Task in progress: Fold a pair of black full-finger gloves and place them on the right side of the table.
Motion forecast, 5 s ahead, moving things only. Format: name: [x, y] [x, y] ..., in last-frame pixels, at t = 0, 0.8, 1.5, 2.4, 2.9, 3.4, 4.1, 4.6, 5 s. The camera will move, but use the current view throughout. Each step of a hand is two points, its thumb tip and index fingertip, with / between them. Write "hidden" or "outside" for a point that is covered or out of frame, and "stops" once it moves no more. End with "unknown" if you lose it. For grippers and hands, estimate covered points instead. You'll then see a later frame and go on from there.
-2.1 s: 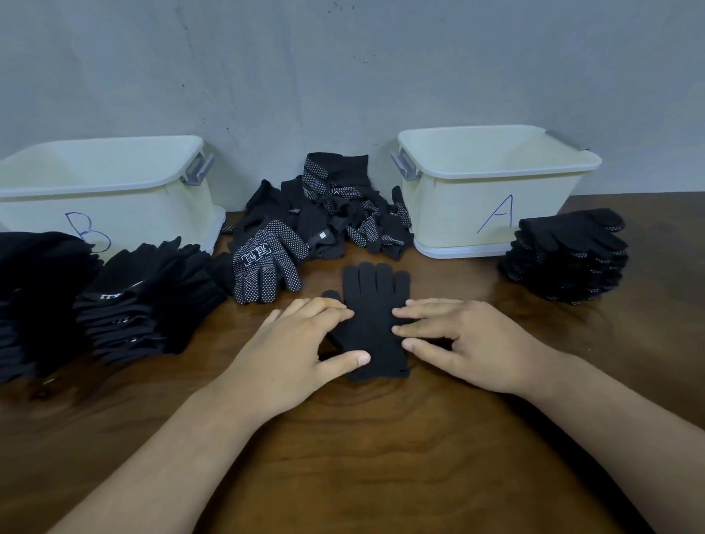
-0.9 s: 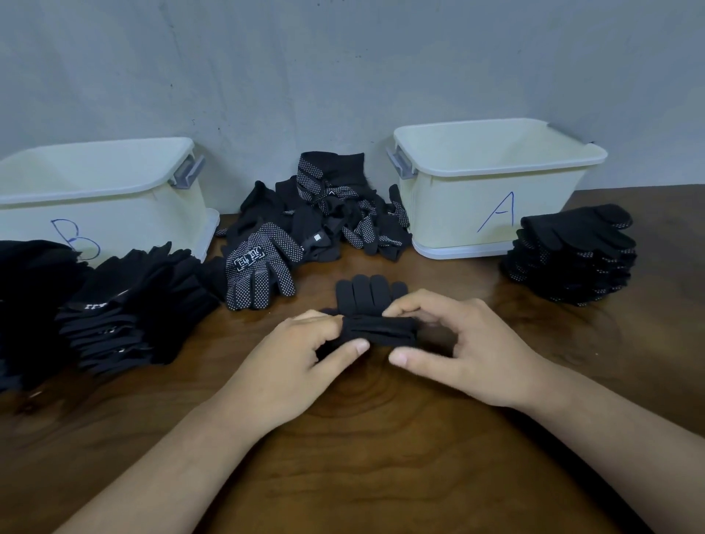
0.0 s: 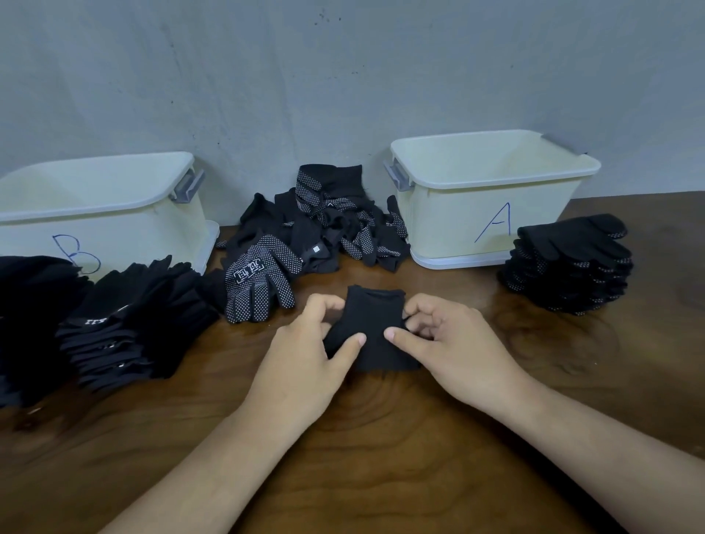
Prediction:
pair of black full-finger gloves: [372, 328] [365, 334] [384, 326] [484, 289] [493, 284] [483, 298] [460, 294] stops
left hand: [361, 333]/[347, 308] [344, 319]/[351, 298] [364, 321]/[365, 313] [429, 287]/[436, 271] [452, 293]/[446, 261] [450, 304]/[458, 277] [307, 313]/[307, 293] [302, 313]/[291, 283] [303, 311]/[301, 282]
right hand: [386, 330]/[403, 330] [393, 331]/[371, 323] [397, 319]/[394, 314] [474, 295]/[477, 272] [481, 299]/[482, 270] [469, 301]/[455, 272] [397, 300]/[376, 278] [339, 286]/[328, 269] [263, 249]/[272, 234]

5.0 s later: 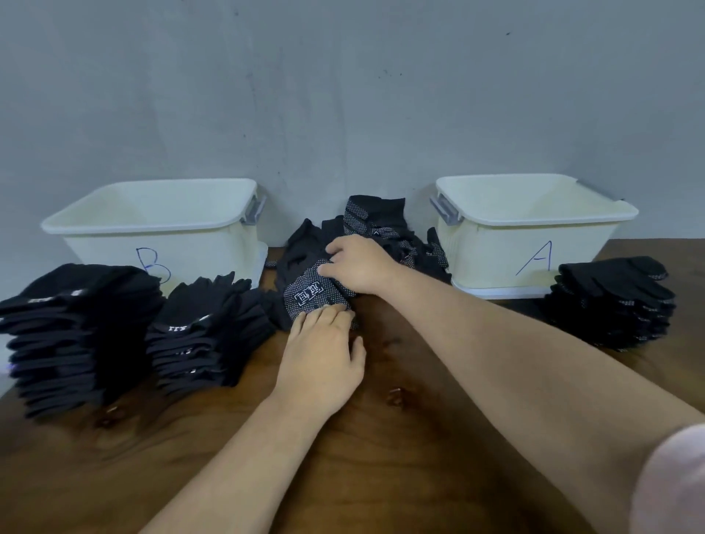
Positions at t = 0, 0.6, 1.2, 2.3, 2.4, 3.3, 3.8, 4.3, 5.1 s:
black dotted full-finger glove: [312, 291] [382, 283] [404, 381] [401, 398] stops
black dotted full-finger glove: [421, 258] [421, 258] [421, 258] [417, 261] [420, 263] [367, 261] [315, 251] stops
black dotted full-finger glove: [372, 215] [372, 215] [372, 215] [372, 215] [372, 215] [372, 215] [372, 215] [366, 216] [371, 192]
left hand: [359, 330]/[355, 303] [303, 285]/[314, 276] [378, 365]/[399, 370] [425, 385]/[418, 335] [430, 385]/[417, 333] [345, 298]/[329, 270] [346, 313]/[334, 284] [352, 318]/[341, 289] [355, 319]/[347, 291]
right hand: [318, 270]/[324, 257] [381, 250]/[378, 250] [427, 306]/[410, 304] [434, 243]/[438, 242] [429, 235]/[431, 241] [384, 194]/[373, 187] [386, 204]/[359, 195] [394, 215]/[391, 201] [391, 161]/[392, 154]

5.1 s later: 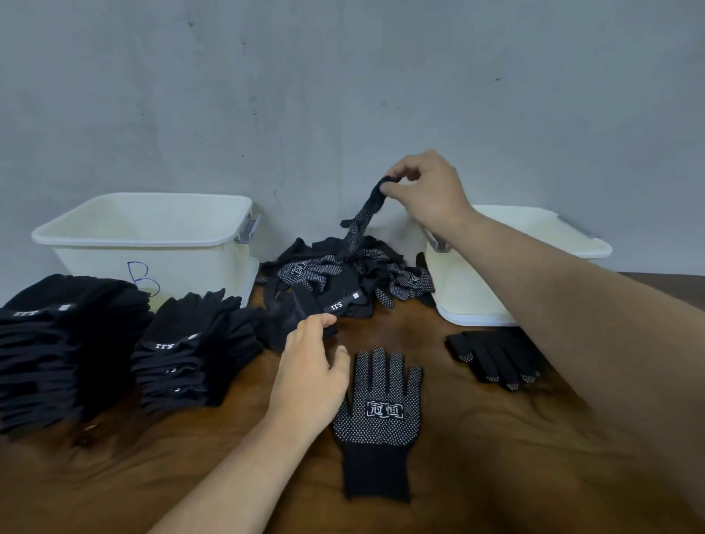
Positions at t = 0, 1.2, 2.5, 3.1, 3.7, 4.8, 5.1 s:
black dotted full-finger glove: [363, 218] [385, 374] [409, 296] [400, 380] [411, 361] [414, 391] [413, 390]
left hand: [343, 342]/[336, 314] [347, 297]/[345, 333] [372, 397]/[373, 368] [335, 378]/[345, 359] [378, 406]/[367, 348] [362, 381]/[372, 360] [360, 381]/[370, 365]
right hand: [385, 190]/[386, 185] [374, 304]/[366, 292] [414, 266]/[402, 263] [411, 389]/[403, 373] [415, 406]/[391, 385] [436, 379]/[421, 370] [430, 367]/[429, 352]

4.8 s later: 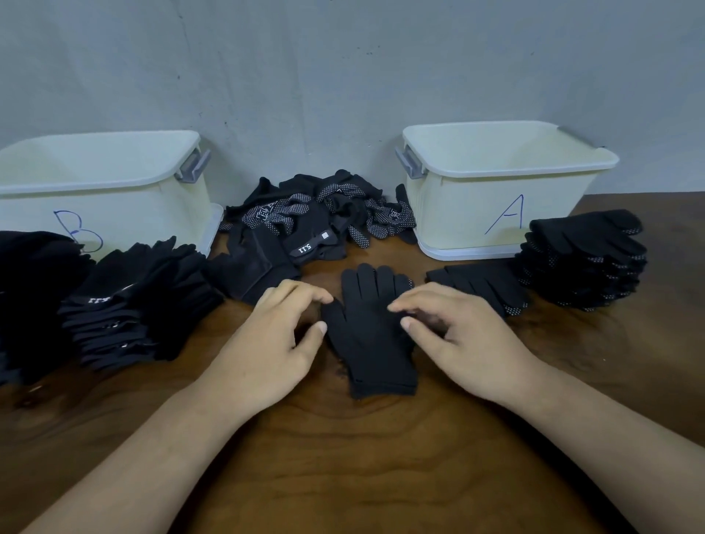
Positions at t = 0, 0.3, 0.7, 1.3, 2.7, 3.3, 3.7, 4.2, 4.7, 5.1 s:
black dotted full-finger glove: [381, 393] [381, 393] [381, 393] [381, 393] [381, 393] [378, 379] [387, 339] [386, 325] [383, 310] [386, 321]
black dotted full-finger glove: [372, 330] [374, 329] [376, 329] [379, 327] [377, 333] [379, 319] [379, 302] [377, 297] [379, 280] [376, 293]
left hand: [326, 324]/[336, 301] [325, 325]/[334, 307] [346, 339]/[343, 314] [352, 323]/[348, 299] [353, 330]/[351, 316] [342, 359]/[357, 351] [375, 351]/[370, 349] [368, 329]/[377, 314] [367, 323]/[352, 284] [360, 321]/[375, 292]
right hand: [407, 318]/[391, 309] [404, 306]/[403, 290] [413, 303]/[405, 299] [419, 291]/[404, 281] [388, 317]/[364, 304] [399, 372]/[395, 367] [404, 340]/[400, 338] [397, 344]/[426, 350] [390, 313]/[410, 328] [395, 315]/[398, 302]

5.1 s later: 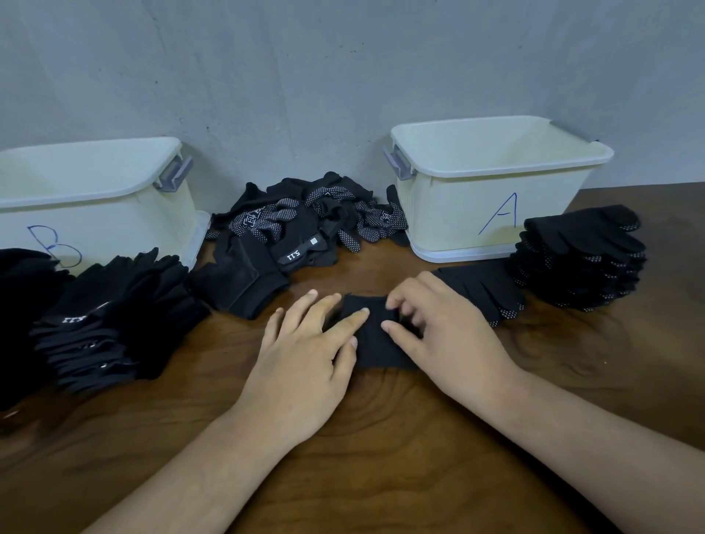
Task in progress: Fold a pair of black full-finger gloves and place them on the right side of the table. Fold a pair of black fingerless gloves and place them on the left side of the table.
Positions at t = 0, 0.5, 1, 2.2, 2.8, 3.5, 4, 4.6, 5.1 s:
black dotted full-finger glove: [372, 336] [373, 343] [379, 322] [508, 268] [504, 278] [505, 281] [511, 289] [465, 283] [465, 283]
black dotted full-finger glove: [366, 301] [363, 302] [384, 365] [499, 303] [494, 303] [493, 304] [499, 310] [481, 304] [481, 304]
left hand: [350, 332]/[366, 299] [361, 366]/[365, 348] [327, 296]/[343, 272] [445, 234]/[474, 239] [446, 248]/[465, 263] [447, 271]/[460, 261] [478, 313]/[483, 277] [304, 311]/[305, 286] [291, 307]/[295, 284]
right hand: [387, 323]/[389, 310] [382, 334]/[364, 320] [396, 307]/[391, 302] [516, 268]/[512, 238] [514, 267]/[508, 247] [534, 277]/[519, 267] [499, 292]/[480, 260] [393, 277]/[369, 250] [313, 259]/[298, 229]

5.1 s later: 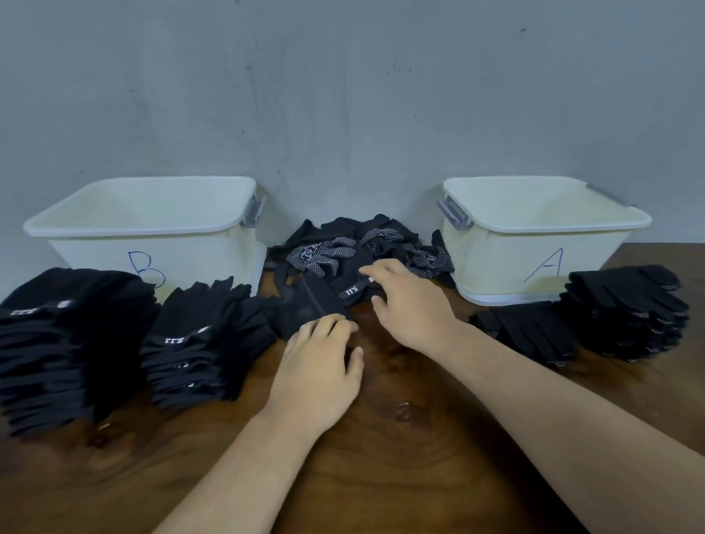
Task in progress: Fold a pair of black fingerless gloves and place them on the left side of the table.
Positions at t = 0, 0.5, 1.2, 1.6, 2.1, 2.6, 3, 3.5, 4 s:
black fingerless glove: [306, 307] [350, 341] [400, 375] [412, 380] [433, 377] [428, 417] stops
black fingerless glove: [352, 282] [354, 243] [405, 250] [424, 273] [410, 283] [405, 315] [417, 359] [421, 361] [426, 362]
left hand: [360, 340]/[359, 319] [384, 344]/[398, 341] [445, 409]/[465, 376] [445, 402]/[460, 368] [457, 380]/[465, 351] [352, 330]/[357, 337] [391, 353]/[402, 342] [400, 359]/[396, 336] [416, 374]/[414, 348]
right hand: [373, 295]/[360, 267] [376, 233]/[373, 240] [455, 218]/[444, 238] [470, 242]/[459, 260] [444, 255]/[439, 276] [431, 294]/[424, 303] [441, 380]/[432, 374] [468, 365]/[469, 378] [476, 353]/[484, 372]

